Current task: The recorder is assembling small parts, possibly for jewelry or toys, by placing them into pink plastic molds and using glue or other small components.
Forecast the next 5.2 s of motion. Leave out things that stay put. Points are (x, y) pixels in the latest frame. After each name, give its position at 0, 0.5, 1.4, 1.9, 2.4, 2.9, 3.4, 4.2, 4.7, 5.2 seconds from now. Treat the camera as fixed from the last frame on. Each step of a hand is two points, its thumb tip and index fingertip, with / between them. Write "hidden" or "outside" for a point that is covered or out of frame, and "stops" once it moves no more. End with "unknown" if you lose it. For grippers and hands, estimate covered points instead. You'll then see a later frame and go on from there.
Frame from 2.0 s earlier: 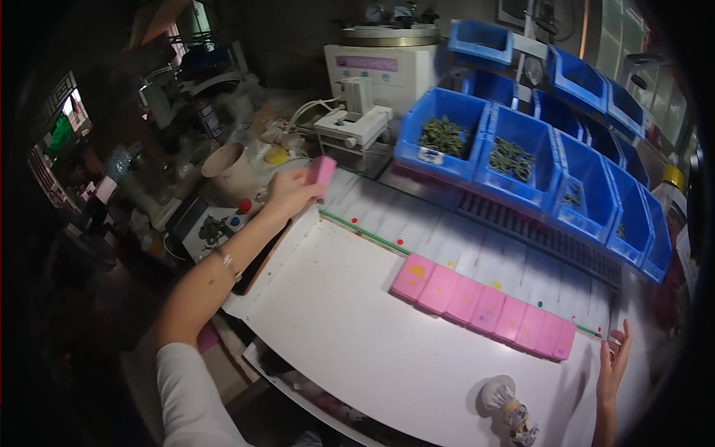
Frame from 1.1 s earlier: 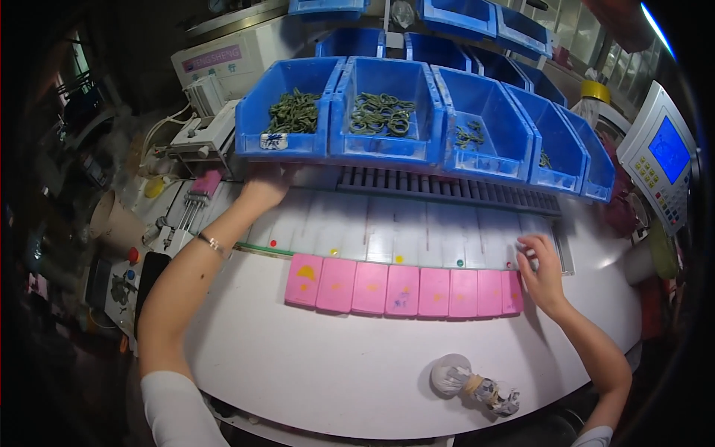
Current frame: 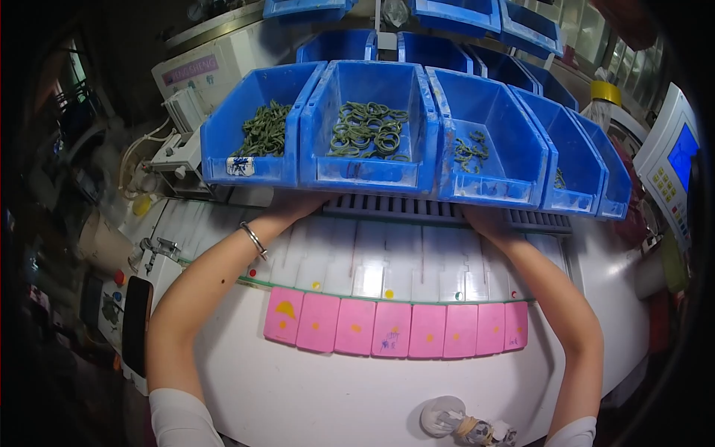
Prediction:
pink rubber mold with blue writing: (515, 325) (515, 325) (515, 325) (484, 337) outside outside outside outside outside outside
green wax ring with stem: hidden hidden hidden hidden hidden hidden (408, 443) (388, 430) (382, 446) outside
left hand: (335, 181)/(326, 169) (359, 199)/(346, 181) (297, 363)/(275, 309) (335, 415)/(325, 381) (391, 430)/(397, 404) (380, 441)/(413, 430) (381, 445)/(424, 429) (359, 410)/(416, 421) (356, 434)/(403, 443) outside/(401, 414)
right hand: (464, 192)/(465, 189) (489, 219)/(491, 200) (483, 346)/(490, 304) (483, 342)/(498, 291) (428, 426)/(453, 381) outside/(395, 446) outside outside (412, 439)/(403, 432) (418, 436)/(400, 439)

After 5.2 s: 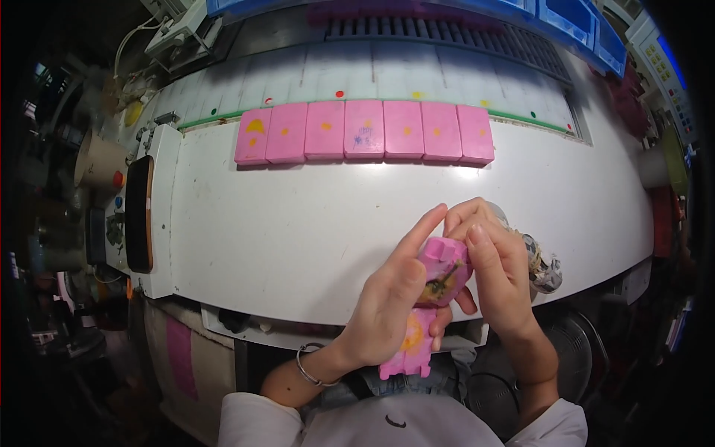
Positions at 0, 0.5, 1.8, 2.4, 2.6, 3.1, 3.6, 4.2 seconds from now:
pink rubber mold with blue writing: (428, 299) (435, 301) (424, 295) (421, 291) stops
green wax ring with stem: (440, 284) (450, 293) (435, 302) (429, 284) (427, 278) (427, 272) stops
left hand: (410, 250)/(441, 222) (420, 268)/(465, 249) (404, 249)/(439, 246) (389, 239)/(424, 236) (388, 233)/(422, 234) (390, 234)/(423, 235) (384, 229)/(421, 225) (387, 231)/(420, 226)
right hand: (472, 231)/(449, 251) (483, 234)/(452, 244) (440, 309)/(447, 285) (434, 302)/(442, 278) (437, 299)/(442, 272) (423, 292)/(444, 256) (429, 281)/(445, 253) (424, 283)/(441, 252)

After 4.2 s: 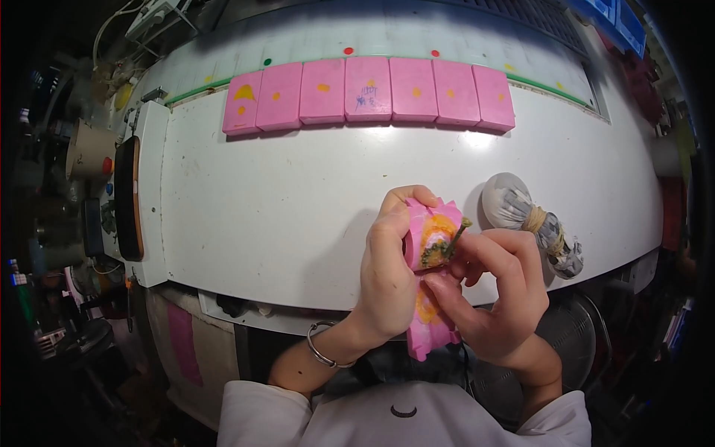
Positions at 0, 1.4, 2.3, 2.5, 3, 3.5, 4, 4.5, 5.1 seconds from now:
pink rubber mold with blue writing: (432, 274) (443, 275) (436, 282) (437, 284) (442, 285) (441, 286) (443, 280) (440, 279) (375, 230)
green wax ring with stem: (440, 250) (457, 279) (457, 271) (460, 272) (466, 280) (458, 273) (456, 268) (448, 277) (490, 272)
left hand: (396, 207)/(434, 201) (434, 220)/(466, 225) (443, 212)/(469, 229) (446, 217)/(471, 233) (439, 216)/(472, 231) (423, 215)/(460, 223) (420, 208)/(454, 209) (408, 211)/(443, 209) (403, 233)/(379, 183)
right hand: (439, 268)/(460, 233) (452, 284)/(462, 261) (470, 282)/(465, 255) (473, 270)/(467, 252) (482, 278)/(481, 266) (462, 279)/(473, 259) (461, 275)/(475, 262) (456, 274)/(470, 259) (486, 288)/(495, 270)

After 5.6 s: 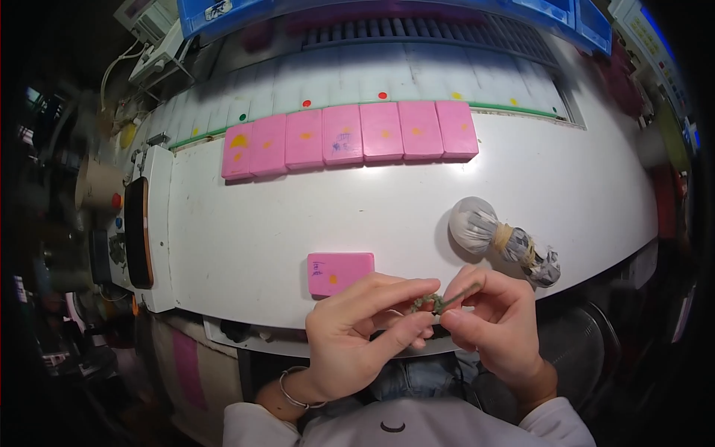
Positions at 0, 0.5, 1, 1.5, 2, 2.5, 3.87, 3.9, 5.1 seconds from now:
pink rubber mold with blue writing: (341, 274) (341, 274) (341, 274) (341, 274) (341, 274) (341, 274) (341, 274) (341, 274) (386, 281)
green wax ring with stem: (428, 304) (442, 306) (441, 308) (437, 304) (424, 298) (424, 292) (452, 263) (458, 246) hidden
left hand: (428, 320)/(429, 273) (418, 320)/(441, 281) (418, 319)/(420, 274) (414, 320)/(415, 280) (429, 327)/(434, 317) (425, 309)/(444, 309) (448, 286)/(448, 266) (447, 285)/(446, 261) (316, 224)/(403, 221)
right hand: (442, 323)/(444, 305) (475, 319)/(482, 294) (473, 318)/(479, 301) (469, 316)/(477, 302) (454, 312)/(458, 307) (456, 323)/(448, 312) (462, 238)/(455, 241) (463, 226)/(458, 231) (447, 324)/(450, 303)

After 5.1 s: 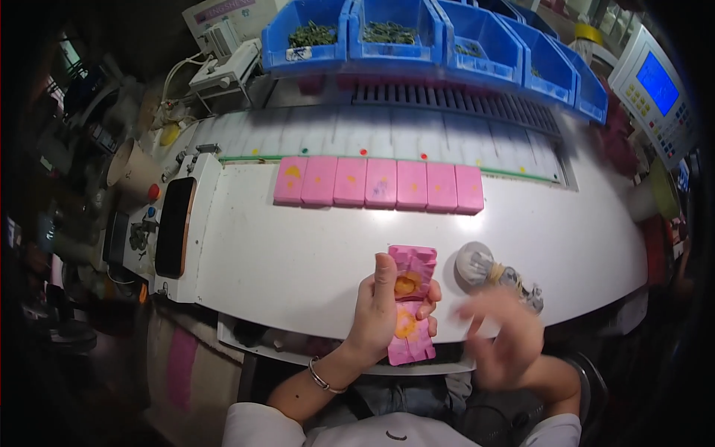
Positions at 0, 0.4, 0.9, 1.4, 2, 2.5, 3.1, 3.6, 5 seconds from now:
pink rubber mold with blue writing: (411, 302) (435, 330) (430, 305) (427, 309) (431, 318) (429, 322) (425, 321) (436, 291) (462, 292)
tied white cloth powder pouch: (496, 275) (496, 275) (482, 282) (455, 280) (452, 301) (444, 296) (445, 333) (432, 328) (515, 288)
left hand: (369, 249)/(428, 259) (424, 301)/(463, 273) (413, 262)/(440, 265) (418, 260)/(444, 266) (422, 272)/(436, 268) (411, 264)/(448, 267) (444, 301)/(448, 262) (421, 271)/(444, 275) (473, 284)/(474, 271)
right hand: (457, 331)/(463, 311) (451, 270)/(426, 294) (492, 314)/(484, 275) (473, 316)/(455, 275) (472, 326)/(453, 298) (472, 323)/(446, 288) (469, 345)/(447, 312) (460, 349)/(432, 314) (474, 300)/(468, 277)

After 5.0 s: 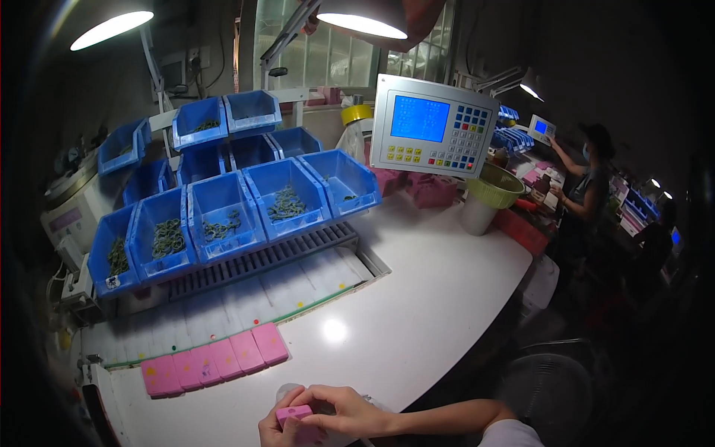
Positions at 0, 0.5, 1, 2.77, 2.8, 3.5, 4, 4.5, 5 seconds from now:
pink rubber mold with blue writing: (295, 418) (233, 417) (221, 419) hidden hidden hidden hidden hidden hidden
tied white cloth powder pouch: (324, 399) (324, 399) (324, 399) hidden hidden hidden hidden (329, 368) (306, 390)
left hand: (293, 411)/(302, 397) (241, 414)/(247, 401) (223, 420)/(224, 405) unknown
right hand: (303, 421)/(291, 406) (451, 168)/(470, 149) (471, 135)/(479, 131) (300, 345)/(292, 342) (297, 346)/(289, 344) (312, 339)/(292, 335) (347, 370)/(324, 334) (358, 357)/(327, 331) (349, 382)/(305, 364)

